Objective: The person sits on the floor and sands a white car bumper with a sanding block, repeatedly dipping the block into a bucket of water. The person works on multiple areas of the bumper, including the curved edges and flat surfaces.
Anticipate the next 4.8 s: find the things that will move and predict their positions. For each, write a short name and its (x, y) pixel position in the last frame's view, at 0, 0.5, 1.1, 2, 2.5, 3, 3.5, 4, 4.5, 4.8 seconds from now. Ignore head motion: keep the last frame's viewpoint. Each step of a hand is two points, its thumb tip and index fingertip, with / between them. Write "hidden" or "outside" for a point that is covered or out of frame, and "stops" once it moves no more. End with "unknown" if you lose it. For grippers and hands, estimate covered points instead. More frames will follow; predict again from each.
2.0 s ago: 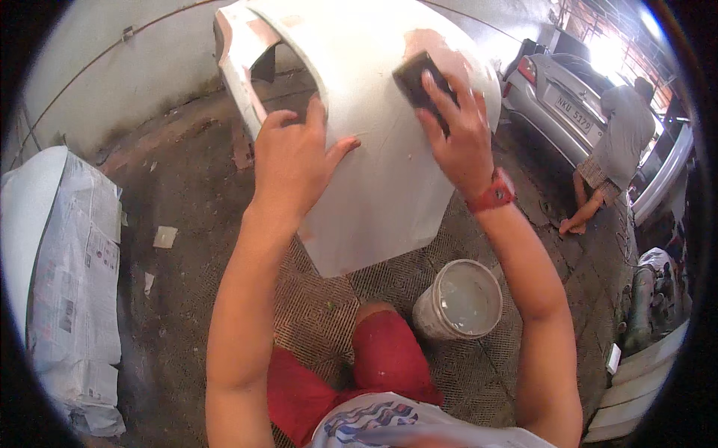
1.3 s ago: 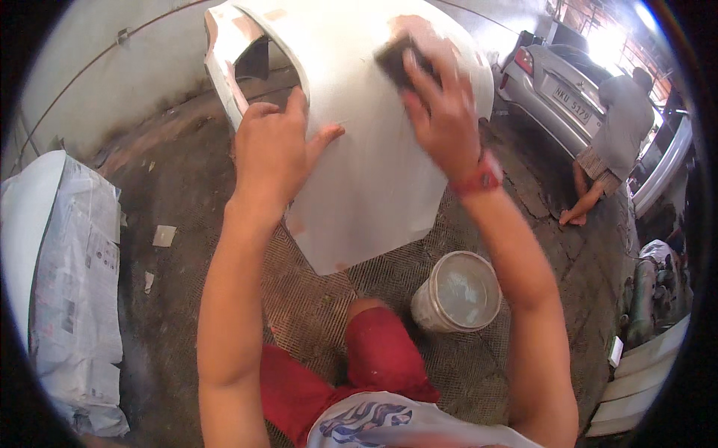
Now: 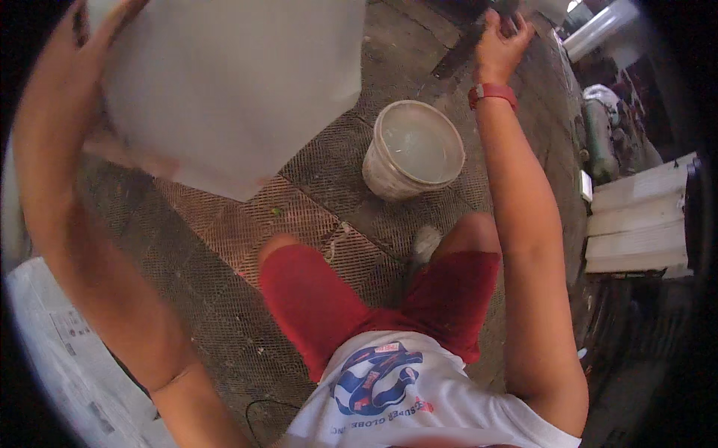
long black sanding block: (473, 39) (467, 173) (468, 145) (393, 97) (414, 90) (436, 84) (435, 90) (430, 92) (406, 105) (411, 100)
left hand: (125, 10)/(101, 7) (165, 69)/(133, 7) (401, 167)/(392, 158) (412, 142)/(424, 118) (386, 141)/(376, 118) (408, 113)/(397, 110) (409, 103)/(402, 113) unknown
right hand: (494, 8)/(506, 10) (491, 160)/(471, 164) (478, 120)/(462, 130) (398, 104)/(393, 90) (397, 126)/(386, 123) (435, 92)/(426, 80) (427, 95)/(421, 89) (422, 96)/(417, 91) (401, 113)/(398, 111) (410, 107)/(408, 105)

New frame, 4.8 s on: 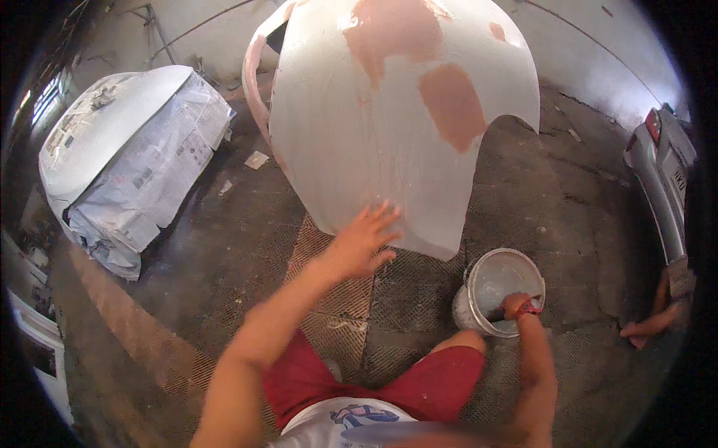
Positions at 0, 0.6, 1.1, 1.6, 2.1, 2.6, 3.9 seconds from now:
long black sanding block: (513, 308) outside (430, 10) (421, 41) (426, 3) (433, 2) (464, 45)
left hand: (389, 258)/(402, 228) (381, 253)/(378, 254) (390, 237)/(397, 239) (397, 240)/(404, 244) (400, 249)/(407, 255) (392, 246)/(399, 250) (396, 253)/(402, 262)
right hand: (505, 312)/(507, 310) (551, 12)/outside (416, 13)/outside (426, 59)/(409, 22) (426, 10)/outside outside (450, 56)/(453, 24)

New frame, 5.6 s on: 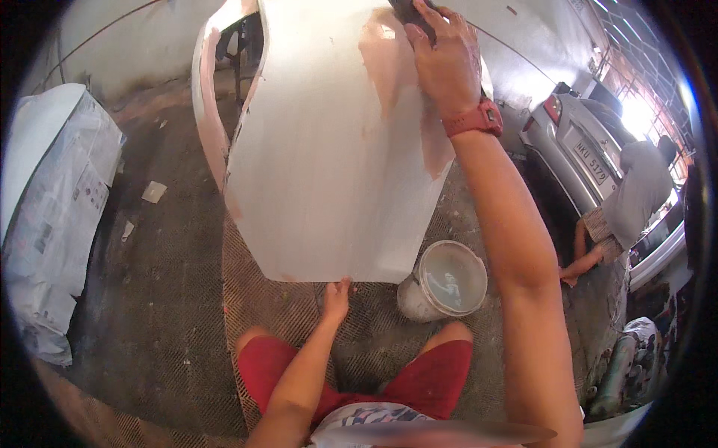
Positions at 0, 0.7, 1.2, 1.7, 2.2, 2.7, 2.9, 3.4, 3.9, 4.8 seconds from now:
long black sanding block: (424, 25) (412, 99) (429, 27) (397, 6) (419, 11) (397, 22) (426, 36) (441, 11) (434, 33) (434, 124)
right hand: (414, 57)/(415, 21) (401, 104)/(410, 64) (419, 46)/(418, 13) (395, 13)/outside (416, 18)/outside (400, 36)/(396, 13) (424, 42)/(417, 14) (437, 20)/(436, 3) (434, 52)/(433, 25) (424, 116)/(437, 84)

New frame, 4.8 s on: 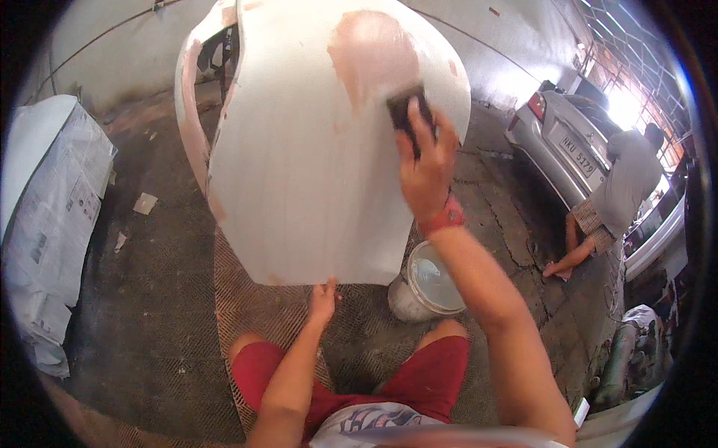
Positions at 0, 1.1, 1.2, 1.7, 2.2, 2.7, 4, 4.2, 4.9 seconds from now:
long black sanding block: (415, 125) (463, 188) (487, 224) (423, 281) (431, 285) (536, 146) (333, 284) (360, 231) (366, 63)
left hand: (334, 279)/(332, 286) (321, 268)/(323, 281) (324, 268)/(328, 277) (321, 348)/(316, 345) (354, 333)/(346, 318) (389, 87)/(400, 48) (350, 302)/(332, 307) (368, 254)/(352, 225) (413, 73)/(413, 42)
right hand: (405, 118)/(416, 85) (453, 193)/(466, 171) (475, 224)/(491, 212) (418, 291)/(419, 276) (433, 290)/(422, 279) (539, 162)/(536, 136) (363, 305)/(362, 286) (406, 210)/(421, 192) (399, 167)/(401, 173)

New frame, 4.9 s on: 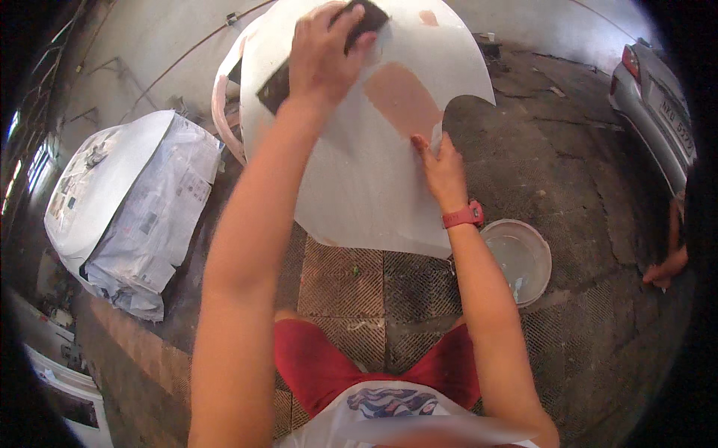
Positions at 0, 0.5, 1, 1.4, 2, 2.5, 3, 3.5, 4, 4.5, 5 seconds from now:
long black sanding block: (322, 56) (325, 80) (307, 55) (316, 31) (313, 26) (322, 10) (312, 13) (321, 31) (343, 88) (342, 84) (315, 13)
left hand: (374, 44)/(361, 16) (364, 53)/(349, 24) (350, 36)/(334, 10) (337, 20)/outside (345, 21)/(324, 0) (343, 2)/outside (340, 15)/outside (348, 13)/outside (373, 63)/(363, 28) (387, 67)/(382, 34) (342, 12)/outside
right hand: (412, 137)/(432, 143) (416, 144)/(435, 151) (414, 148)/(431, 153) (408, 144)/(426, 150) (413, 149)/(431, 157) (407, 151)/(425, 158) (403, 150)/(422, 156) (408, 150)/(426, 156) (417, 146)/(435, 152) (417, 148)/(434, 153) (408, 148)/(428, 155)

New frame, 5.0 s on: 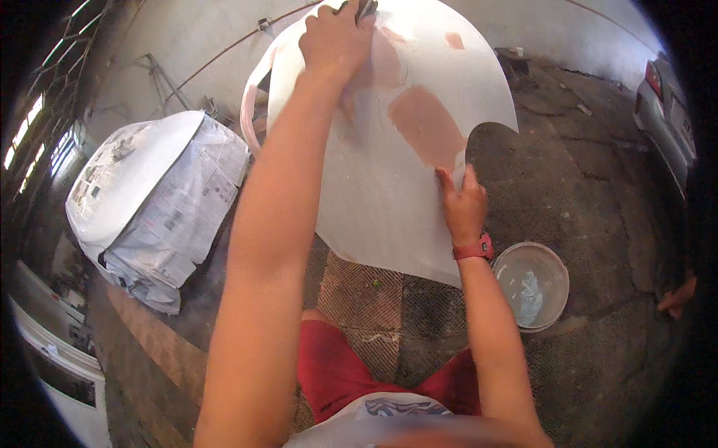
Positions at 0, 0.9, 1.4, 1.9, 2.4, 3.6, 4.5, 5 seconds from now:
long black sanding block: (353, 28) (328, 76) (331, 76) (344, 101) (328, 77) (348, 47) (356, 22) (395, 190)
left hand: (380, 28)/(362, 6) (348, 47)/(326, 30) (349, 61)/(333, 37) (365, 66)/(346, 40) (346, 49)/(329, 29) (373, 25)/(359, 8) (377, 23)/(363, 1) (407, 198)/(388, 161)
right hand: (439, 168)/(459, 175) (442, 163)/(458, 169) (444, 162)/(460, 165) (453, 165)/(469, 168) (447, 168)/(463, 169) (445, 169)/(462, 174) (438, 166)/(459, 173) (449, 171)/(470, 165)

